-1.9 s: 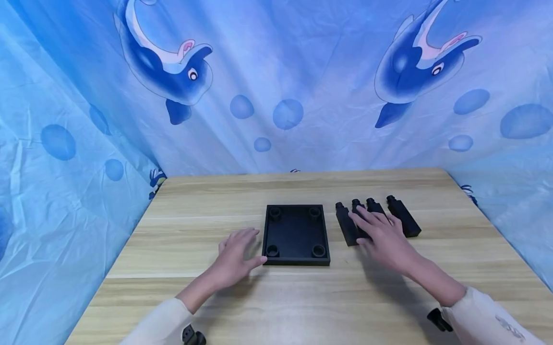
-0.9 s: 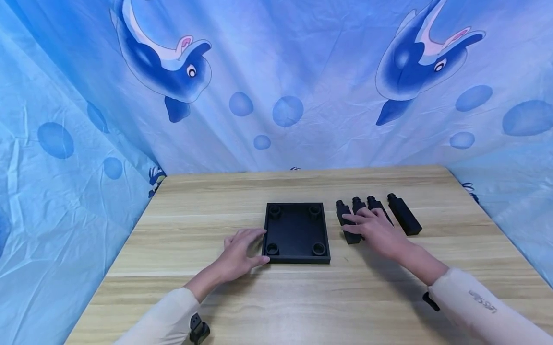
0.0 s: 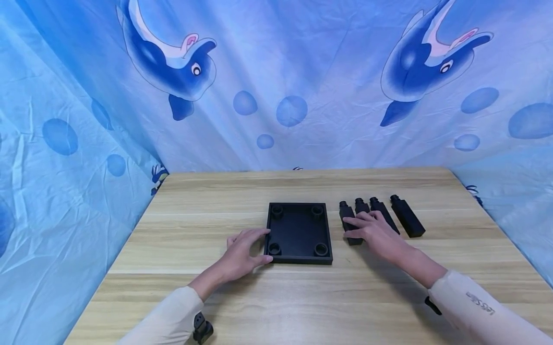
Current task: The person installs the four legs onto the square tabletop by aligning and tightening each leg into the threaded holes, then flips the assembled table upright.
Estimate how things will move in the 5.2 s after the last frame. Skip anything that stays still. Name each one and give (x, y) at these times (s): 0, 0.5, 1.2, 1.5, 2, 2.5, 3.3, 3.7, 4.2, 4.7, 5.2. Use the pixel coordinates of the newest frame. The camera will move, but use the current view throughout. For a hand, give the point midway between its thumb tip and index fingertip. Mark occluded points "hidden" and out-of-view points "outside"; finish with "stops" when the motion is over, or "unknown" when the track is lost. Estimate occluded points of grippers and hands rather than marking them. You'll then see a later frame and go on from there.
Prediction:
black square table leg: (350, 222) (349, 226) (352, 212) (353, 208) (348, 206) (338, 201) (316, 197) (304, 195) (291, 195) (282, 194) (278, 193)
right hand: (352, 235) (350, 232) (359, 201) (360, 197) (355, 194) (343, 189) (320, 186) (306, 183) (289, 183) (281, 181) (276, 180)

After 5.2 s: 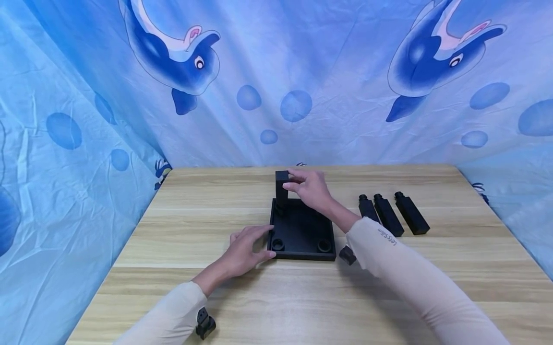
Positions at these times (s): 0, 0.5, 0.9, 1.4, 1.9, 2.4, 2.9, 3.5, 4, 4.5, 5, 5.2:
right hand: (280, 177) (278, 180) (278, 180) (270, 179) (271, 182) (272, 182) (270, 185) (271, 182) (277, 187) (270, 181) stops

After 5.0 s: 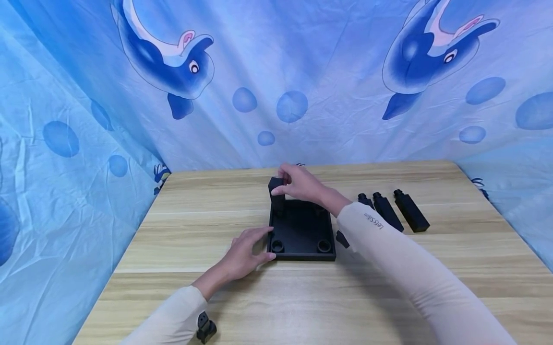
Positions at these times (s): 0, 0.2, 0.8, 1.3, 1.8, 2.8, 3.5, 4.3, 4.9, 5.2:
right hand: (270, 187) (269, 183) (270, 186) (267, 183) (270, 188) (270, 190) (268, 184) (285, 181) (309, 184) (317, 187)

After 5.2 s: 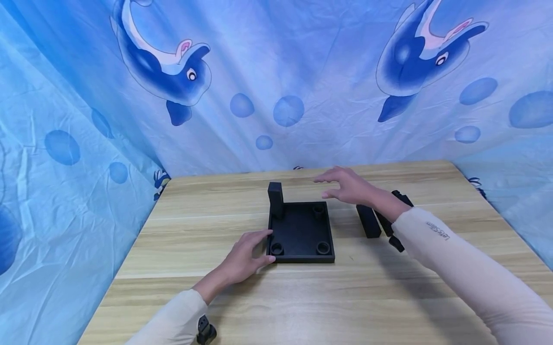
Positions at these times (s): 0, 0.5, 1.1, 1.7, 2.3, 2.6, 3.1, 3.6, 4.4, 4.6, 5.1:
black square table leg: (368, 219) (368, 219) (368, 219) (368, 219) (368, 217) (367, 217) (364, 218) (359, 207) (354, 195) (352, 194) (339, 193)
right hand: (314, 189) (335, 199) (355, 214) (370, 225) (368, 232) (369, 232) (361, 226) (357, 199) (355, 185) (353, 185) (340, 181)

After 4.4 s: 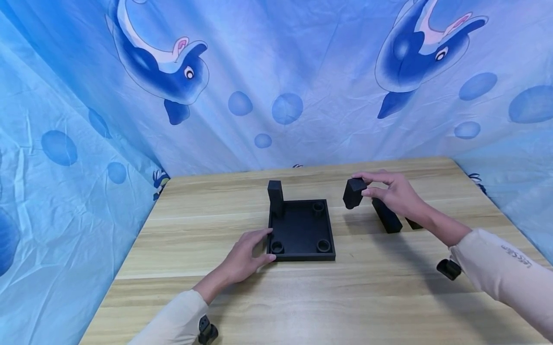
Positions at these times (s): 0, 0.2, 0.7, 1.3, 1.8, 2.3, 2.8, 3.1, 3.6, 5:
black square table leg: (354, 193) (352, 192) (339, 191) (324, 191) (321, 194) stops
right hand: (355, 183) (353, 182) (340, 178) (325, 178) (322, 181) (316, 181) (312, 187) (311, 186) (309, 186) (315, 185)

